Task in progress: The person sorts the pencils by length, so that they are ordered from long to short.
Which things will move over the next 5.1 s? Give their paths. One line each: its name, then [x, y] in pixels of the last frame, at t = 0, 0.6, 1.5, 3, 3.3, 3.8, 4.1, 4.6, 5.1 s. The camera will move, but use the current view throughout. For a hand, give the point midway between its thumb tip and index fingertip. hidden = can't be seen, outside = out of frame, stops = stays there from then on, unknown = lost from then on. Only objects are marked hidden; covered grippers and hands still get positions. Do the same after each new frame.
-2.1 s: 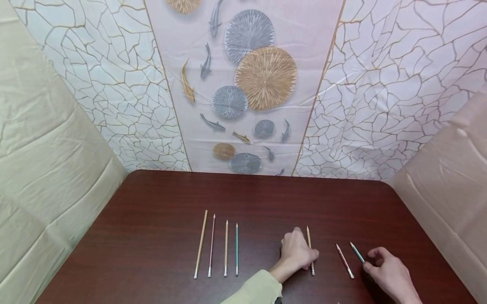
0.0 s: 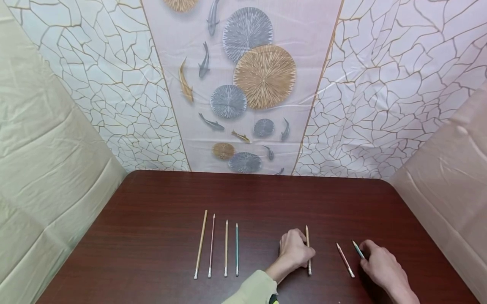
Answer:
yellow pencil: [308, 250] [302, 248] [292, 247] [254, 245] [251, 246] [248, 247] stops
short teal pencil: [362, 256] [363, 254] [341, 250] [290, 246] [284, 247] [274, 248] [271, 249] [268, 251] [267, 251]
left hand: [313, 246] [307, 244] [296, 243] [258, 241] [255, 242] [253, 245] stops
right hand: [364, 253] [364, 253] [345, 246] [295, 243] [289, 244] [279, 245] [276, 246] [273, 247] [272, 248]

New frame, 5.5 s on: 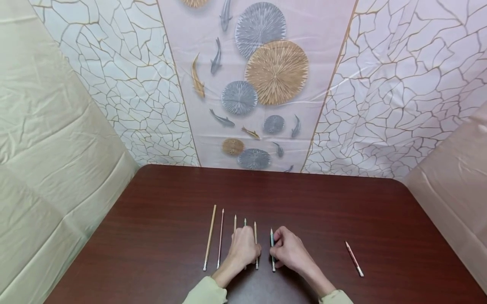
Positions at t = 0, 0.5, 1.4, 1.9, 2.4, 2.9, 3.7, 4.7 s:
left hand: [261, 245] [260, 245] [260, 242] [260, 242] [261, 242] [261, 238] [250, 235] [228, 244]
right hand: [278, 246] [274, 245] [274, 245] [274, 245] [273, 244] [272, 245] [282, 245] [353, 245]

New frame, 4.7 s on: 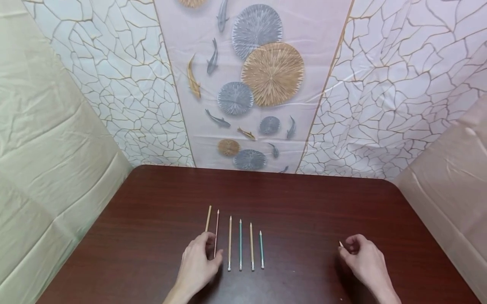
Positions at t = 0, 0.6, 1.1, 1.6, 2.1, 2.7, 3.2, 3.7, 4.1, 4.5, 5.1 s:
short red pencil: [347, 256] [347, 256] [347, 256] [346, 256] [346, 256] [338, 259] [321, 256] [306, 253] [294, 251] [284, 250] [277, 249]
left hand: [224, 244] [208, 241] [203, 243] [200, 244] stops
right hand: [346, 245] [355, 246] [350, 247] [347, 248] [346, 251] [341, 252] [324, 250] [309, 248] [299, 246] [290, 245] [282, 243]

